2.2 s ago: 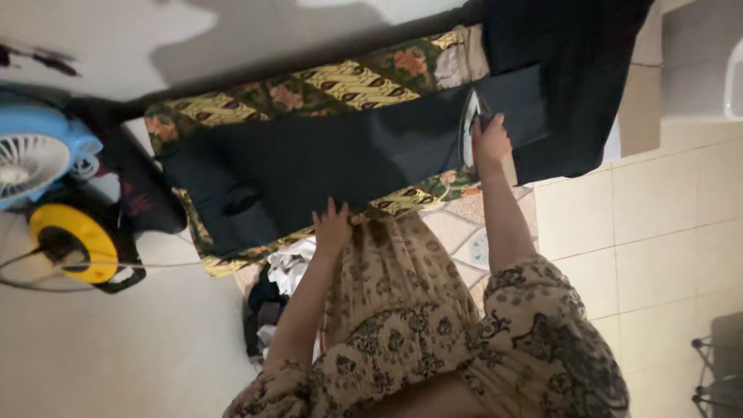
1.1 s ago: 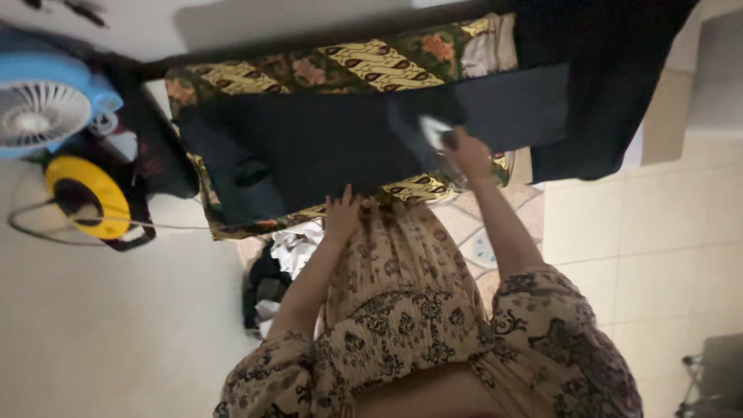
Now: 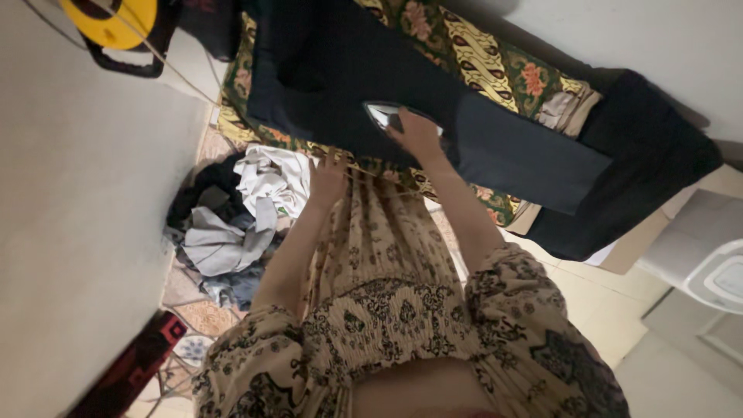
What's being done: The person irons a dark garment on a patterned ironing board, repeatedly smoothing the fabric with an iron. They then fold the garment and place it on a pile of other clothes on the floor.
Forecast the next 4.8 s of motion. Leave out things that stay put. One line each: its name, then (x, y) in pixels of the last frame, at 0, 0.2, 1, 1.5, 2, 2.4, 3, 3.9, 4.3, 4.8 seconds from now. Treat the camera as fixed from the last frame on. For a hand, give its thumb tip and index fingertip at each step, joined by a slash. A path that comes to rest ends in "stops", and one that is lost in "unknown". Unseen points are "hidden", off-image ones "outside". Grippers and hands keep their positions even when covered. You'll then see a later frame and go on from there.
clothes iron: (401, 123) (449, 143) (421, 126) (369, 87) (403, 86) (404, 81) (485, 152) (543, 162) (449, 143) (438, 138)
left hand: (345, 177)/(342, 153) (347, 172)/(344, 147) (348, 173)/(338, 156) (353, 175)/(342, 148) (352, 171)/(343, 145) (349, 168)/(343, 144) (354, 170)/(357, 144) (356, 170)/(362, 146) (349, 174)/(357, 159) (340, 178)/(335, 165)
right hand: (387, 127)/(401, 114) (433, 148)/(446, 140) (403, 134)/(420, 127) (366, 78)/(381, 68) (399, 80)/(419, 75) (398, 72)/(421, 59) (488, 142)/(505, 152) (565, 149)/(572, 163) (442, 147)/(460, 144) (420, 147)/(436, 131)

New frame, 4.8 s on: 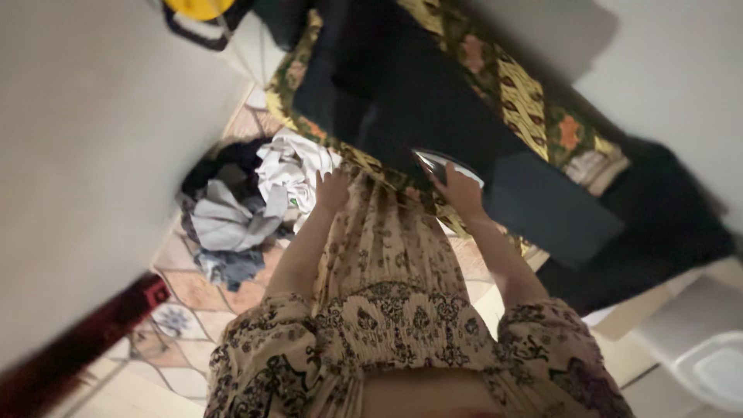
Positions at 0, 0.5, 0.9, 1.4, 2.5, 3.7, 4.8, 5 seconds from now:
clothes iron: (448, 172) (389, 148) (437, 170) (372, 81) (385, 89) (527, 215) (459, 170) (377, 93)
left hand: (344, 188)/(343, 175) (350, 172)/(344, 159) (354, 169)/(347, 145) (358, 177)/(351, 156) (356, 180)/(354, 161) (367, 189)/(371, 168) (372, 203)/(388, 190) (362, 205)/(373, 189)
right hand: (430, 176)/(447, 165) (381, 158)/(395, 151) (451, 168)/(472, 168) (407, 77)/(428, 61) (421, 90)/(444, 88) (531, 205)/(550, 220) (524, 162)/(502, 169) (479, 103)/(464, 101)

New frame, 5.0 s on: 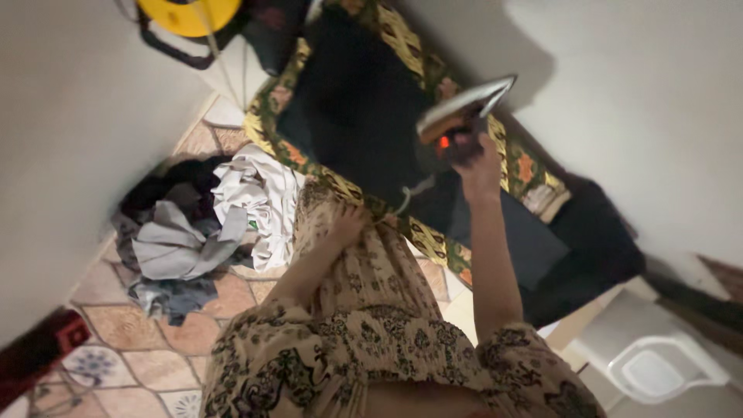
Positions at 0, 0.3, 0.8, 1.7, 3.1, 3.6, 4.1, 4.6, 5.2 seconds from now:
clothes iron: (461, 118) (419, 55) (419, 32) (414, 45) hidden (322, 25) stops
dark trousers: (412, 157) (412, 157) (412, 157) (417, 187) (438, 169) (431, 196) (406, 190) (419, 194) (435, 213)
left hand: (360, 224)/(372, 209) (355, 187)/(346, 175) (378, 197)/(378, 187) (363, 156)/(327, 135) (376, 152)/(373, 132) (378, 159)/(381, 122) (288, 127)/(275, 111) (398, 234)/(405, 205) (408, 222)/(425, 215)
right hand: (488, 139)/(473, 137) (448, 78)/(440, 70) (438, 55)/(440, 48) (426, 59)/(433, 56) (501, 190)/(491, 189) (432, 223)/(404, 203) (422, 208)/(424, 207) (424, 206)/(423, 200) (473, 232)/(462, 217)

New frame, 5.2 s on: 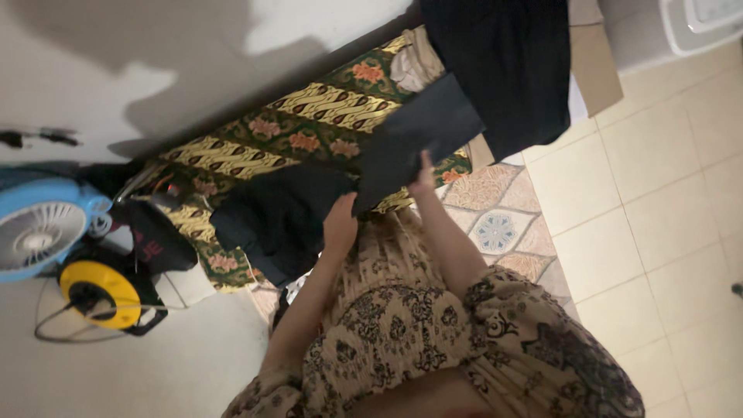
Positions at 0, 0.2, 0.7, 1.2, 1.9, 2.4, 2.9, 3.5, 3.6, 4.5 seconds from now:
clothes iron: (156, 187) (156, 187) (156, 187) (156, 187) (156, 187) (156, 187) (156, 187) (152, 189) (159, 184) (314, 244)
dark trousers: (354, 186) (352, 211) (360, 163) (378, 178) (373, 187) (367, 145) (358, 157) (348, 164) (348, 164) (363, 164)
left hand: (351, 213)/(354, 194) (352, 229)/(349, 212) (302, 230)/(294, 216) (254, 243)/(244, 237) (232, 197)/(235, 186) (282, 224)/(252, 245) (289, 237)/(254, 247) (287, 248)/(257, 250) (284, 254)/(254, 255) (246, 216)/(223, 215)
right hand: (424, 143)/(409, 141) (446, 132)/(436, 131) (543, 100)/(540, 94) (606, 111)/(622, 122) (545, 57)/(572, 51) (448, 142)/(458, 134) (356, 162)/(362, 161) (190, 199)/(193, 185) (187, 196)/(191, 181) (349, 244)/(347, 241)

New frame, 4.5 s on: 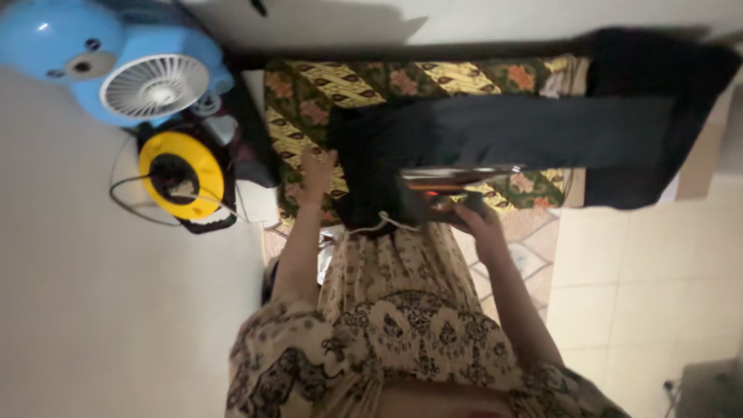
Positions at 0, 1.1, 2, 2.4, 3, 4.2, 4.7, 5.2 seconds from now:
clothes iron: (453, 194) (541, 223) (531, 219) (520, 209) (430, 139) (478, 132) (590, 136) (614, 136)
dark trousers: (476, 137) (480, 145) (454, 143) (445, 146) (419, 136) stops
left hand: (336, 147)/(312, 138) (338, 147)/(323, 127) (333, 185)/(321, 168) (312, 183)/(294, 164) (295, 85)/(294, 82) (395, 178)/(380, 141) (410, 177)/(389, 142) (448, 182)/(450, 147)
right hand: (461, 208)/(453, 205) (534, 232)/(521, 237) (533, 209)/(524, 218) (527, 199)/(520, 209) (445, 142)/(447, 151) (482, 130)/(502, 138) (580, 133)/(599, 144) (599, 128)/(608, 143)

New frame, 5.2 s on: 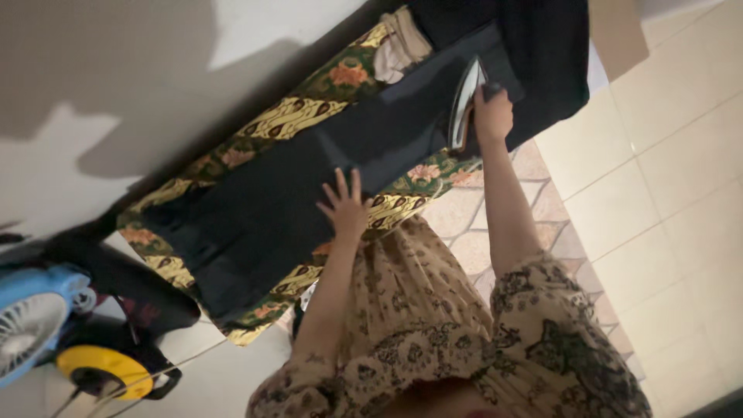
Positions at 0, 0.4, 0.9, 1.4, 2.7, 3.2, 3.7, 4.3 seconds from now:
clothes iron: (471, 109) (460, 93) (472, 94) (467, 104) (408, 117) (466, 118) (388, 140) (383, 180)
left hand: (370, 204)/(353, 174) (356, 198)/(355, 169) (354, 197)/(356, 168) (357, 199)/(358, 165) (342, 202)/(320, 170) (341, 204)/(323, 171) (338, 221)/(312, 194) (331, 222)/(305, 195)
right hand: (474, 88)/(493, 94) (462, 73)/(484, 75) (474, 76)/(495, 83) (473, 84)/(490, 92) (400, 104)/(424, 102) (470, 93)/(490, 98) (381, 140)/(399, 130) (383, 197)/(384, 182)

